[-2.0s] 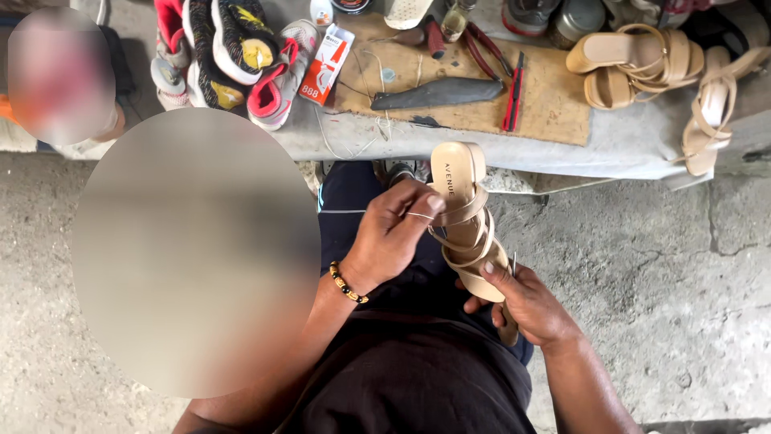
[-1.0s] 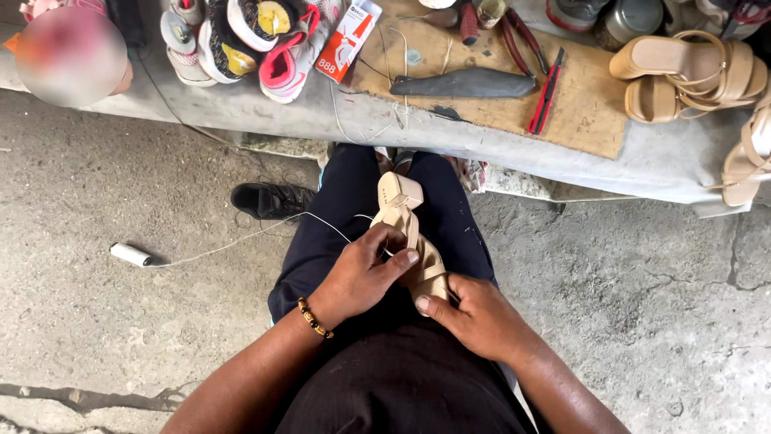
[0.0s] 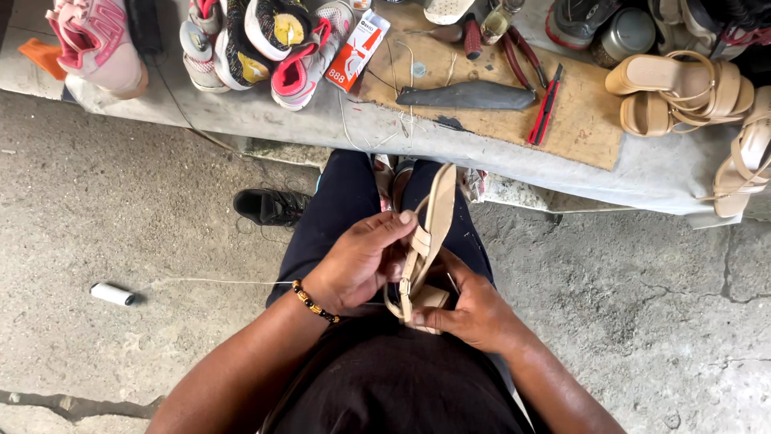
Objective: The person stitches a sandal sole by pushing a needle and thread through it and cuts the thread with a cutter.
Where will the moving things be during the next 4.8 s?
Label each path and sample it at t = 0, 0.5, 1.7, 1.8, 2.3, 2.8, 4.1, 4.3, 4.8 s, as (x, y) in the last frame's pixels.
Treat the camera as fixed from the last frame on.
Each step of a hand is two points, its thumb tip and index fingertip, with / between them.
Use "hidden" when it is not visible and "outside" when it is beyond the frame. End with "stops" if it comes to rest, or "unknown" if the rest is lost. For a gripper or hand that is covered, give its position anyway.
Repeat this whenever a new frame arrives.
beige block-heel sandal: (425, 251) (434, 250) (414, 259) (416, 255) (411, 244) (413, 240) (440, 245) (430, 243) (436, 247)
dark wooden-handled awl: (487, 299) (471, 298) (478, 190) (462, 130) (446, 101) (431, 77) stops
red-handled awl: (472, 37) (472, 37) (472, 37) (472, 37) (472, 37) (471, 28) (479, 271) stops
left hand: (415, 212)/(413, 234) (422, 236)/(407, 202) (415, 280)/(409, 277) (421, 286)/(406, 282) (417, 266)/(403, 276) (413, 266)/(397, 266) (426, 275)/(424, 258) (413, 277)/(416, 259) (422, 281)/(418, 260)
right hand: (409, 316)/(429, 235) (428, 276)/(424, 238) (466, 185)/(458, 212) (457, 132)/(441, 136) (393, 72)/(396, 58) (458, 65)/(469, 51) (483, 283)/(466, 262) (473, 289)/(467, 269) (469, 279)/(461, 264)

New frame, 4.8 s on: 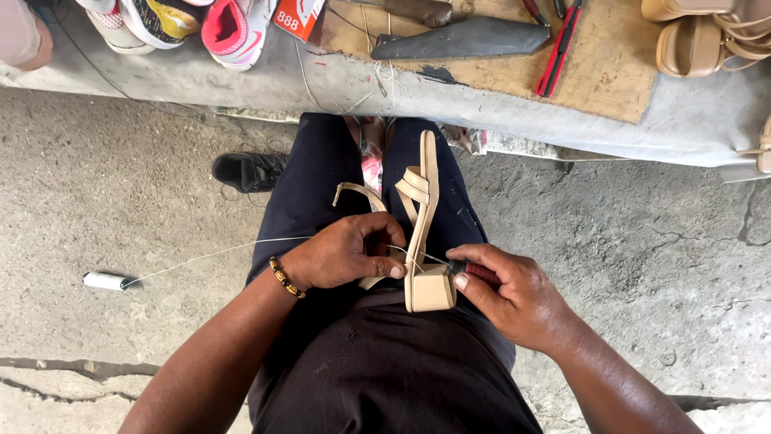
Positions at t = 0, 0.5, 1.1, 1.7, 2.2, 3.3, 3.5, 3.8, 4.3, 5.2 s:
red-handled awl: (470, 270) (457, 272) (474, 185) outside hidden hidden outside stops
brown wooden-handled stitching awl: outside outside outside outside outside outside (471, 152) (481, 242) (471, 277) (470, 279)
left hand: (405, 274)/(402, 245) (406, 273)/(404, 246) (410, 271)/(407, 243) (399, 263)/(397, 241) (399, 259)/(399, 238) (402, 258)/(401, 238) (408, 263)/(410, 234) (415, 274)/(411, 244) (411, 281)/(412, 249) (410, 291)/(409, 259)
right hand: (457, 273)/(449, 253) (464, 272)/(447, 263) (465, 200)/(459, 170) outside outside outside (484, 158)/(459, 155) (481, 252)/(465, 237) (453, 278)/(452, 264) (461, 282)/(453, 273)

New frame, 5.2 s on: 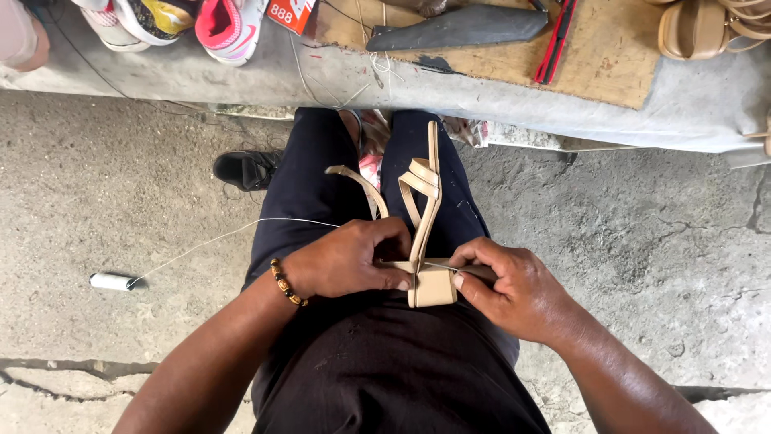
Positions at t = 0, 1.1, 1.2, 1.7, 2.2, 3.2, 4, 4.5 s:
beige block-heel sandal: (425, 223) (449, 229) (449, 228) (449, 228) (446, 227) (447, 220) (430, 222) (418, 220)
brown wooden-handled stitching awl: (470, 271) (484, 280) (485, 277) (490, 278) (481, 282) (495, 270) (468, 270) (486, 255)
left hand: (410, 285)/(408, 253) (435, 297)/(423, 267) (436, 295)/(424, 266) (437, 291)/(422, 264) (433, 288)/(419, 263) (367, 196)/(368, 204) (426, 288)/(408, 206) (414, 281)/(399, 205)
right hand: (461, 274)/(452, 265) (476, 282)/(469, 275) (474, 281)/(465, 271) (465, 299)/(466, 266) (451, 310)/(448, 268) (457, 299)/(463, 246) (431, 281)/(436, 228) (469, 256)/(459, 235)

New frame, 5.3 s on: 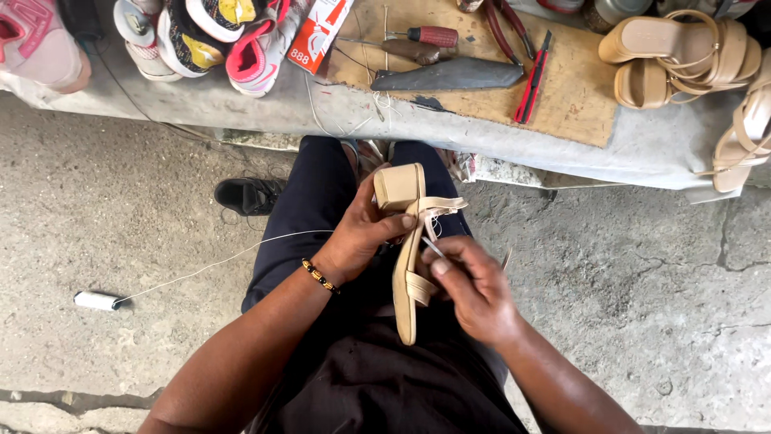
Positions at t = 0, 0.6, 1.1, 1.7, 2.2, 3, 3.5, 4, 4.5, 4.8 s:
beige block-heel sandal: (408, 241) (414, 239) (424, 234) (412, 219) (410, 224) (420, 227) (416, 219) stops
brown wooden-handled stitching awl: (446, 260) (471, 219) (474, 267) (461, 218) (456, 216) (470, 219) (464, 219) (454, 229) (452, 228) (455, 244)
left hand: (417, 220)/(393, 165) (397, 219)/(405, 166) (423, 215)/(432, 176) (401, 222)/(418, 168) (400, 213)/(426, 164) (425, 222)/(432, 182) (419, 219)/(427, 178) (415, 222)/(425, 180) (413, 226)/(424, 179) (414, 230)/(425, 182)
right hand: (436, 264)/(426, 257) (464, 223)/(468, 199) (453, 270)/(439, 259) (450, 222)/(433, 203) (448, 219)/(431, 200) (466, 219)/(453, 216) (458, 222)/(448, 223) (453, 231)/(454, 242) (451, 229)/(446, 237) (458, 242)/(462, 252)

